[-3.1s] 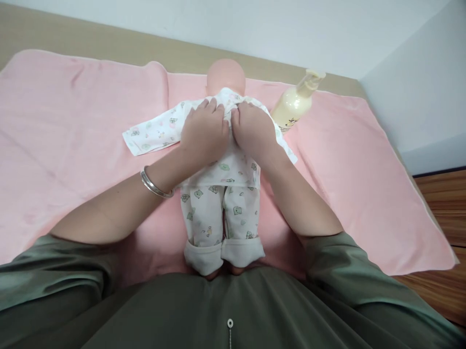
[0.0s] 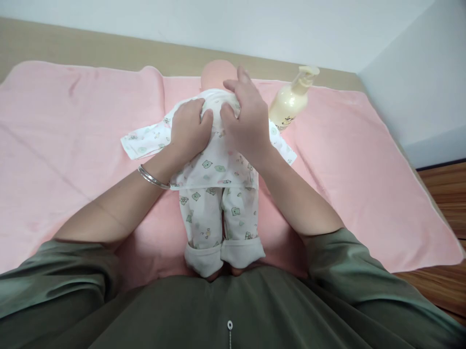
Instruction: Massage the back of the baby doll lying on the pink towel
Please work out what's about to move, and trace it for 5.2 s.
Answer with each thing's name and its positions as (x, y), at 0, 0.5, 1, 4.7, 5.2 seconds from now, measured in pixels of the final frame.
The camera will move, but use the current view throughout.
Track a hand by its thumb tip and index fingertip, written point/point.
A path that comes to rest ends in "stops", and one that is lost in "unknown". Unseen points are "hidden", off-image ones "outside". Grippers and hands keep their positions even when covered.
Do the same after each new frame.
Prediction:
baby doll in white patterned pajamas: (218, 164) (217, 166) (219, 162) (216, 178) (216, 178)
left hand: (208, 110)/(205, 121) (212, 111)/(214, 111) (229, 99)/(223, 104) unknown
right hand: (227, 107)/(216, 88) (221, 117)/(219, 115) (263, 68)/(254, 56) unknown

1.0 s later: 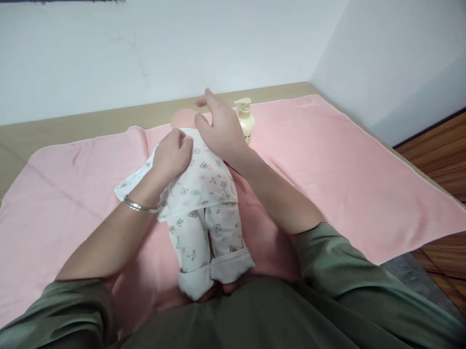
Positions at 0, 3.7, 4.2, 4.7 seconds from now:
baby doll in white patterned pajamas: (199, 187) (199, 201) stops

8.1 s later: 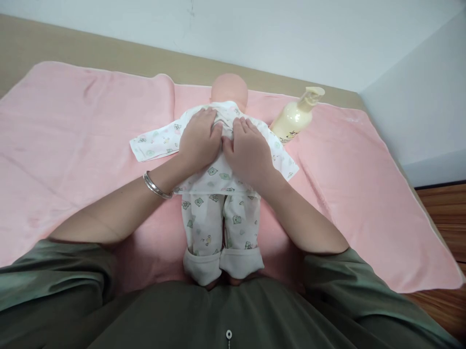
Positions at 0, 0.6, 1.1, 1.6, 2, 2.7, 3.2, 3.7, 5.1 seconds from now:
left hand: (224, 124)/(224, 112) (221, 122)/(223, 114) (224, 127)/(230, 131) (223, 124)/(230, 121) (221, 119)/(230, 121) (225, 128)/(228, 128) (221, 122)/(226, 126) (223, 122)/(223, 132) (225, 122)/(228, 127)
right hand: (226, 135)/(233, 117) (230, 126)/(232, 122) (239, 116)/(234, 124) (232, 120)/(233, 118) (226, 131)/(230, 123) (232, 123)/(239, 108) (231, 135)/(226, 129) (229, 131)/(231, 116) (230, 130)/(230, 115)

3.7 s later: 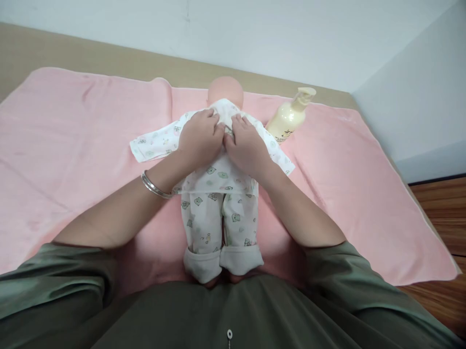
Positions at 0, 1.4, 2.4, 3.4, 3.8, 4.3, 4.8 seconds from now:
left hand: (219, 123)/(220, 133) (222, 123)/(224, 128) (221, 116)/(230, 123) (222, 124)/(228, 117) (222, 123)/(226, 114) (217, 121)/(219, 116) (218, 121)/(217, 114)
right hand: (226, 132)/(227, 117) (227, 131)/(226, 117) (224, 134)/(220, 119) (226, 125)/(221, 114) (226, 128)/(225, 113) (223, 137)/(221, 122) (223, 142)/(226, 120)

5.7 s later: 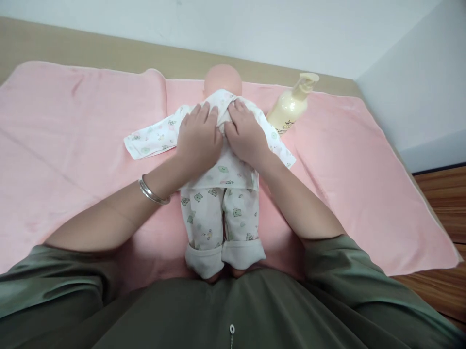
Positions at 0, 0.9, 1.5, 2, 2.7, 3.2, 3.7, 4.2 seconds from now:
left hand: (218, 127)/(224, 109) (221, 129)/(222, 109) (216, 120)/(213, 103) (213, 113)/(214, 104) (210, 117)/(212, 102) (211, 123)/(214, 105) stops
right hand: (228, 123)/(223, 105) (229, 118)/(233, 102) (225, 120)/(225, 102) unknown

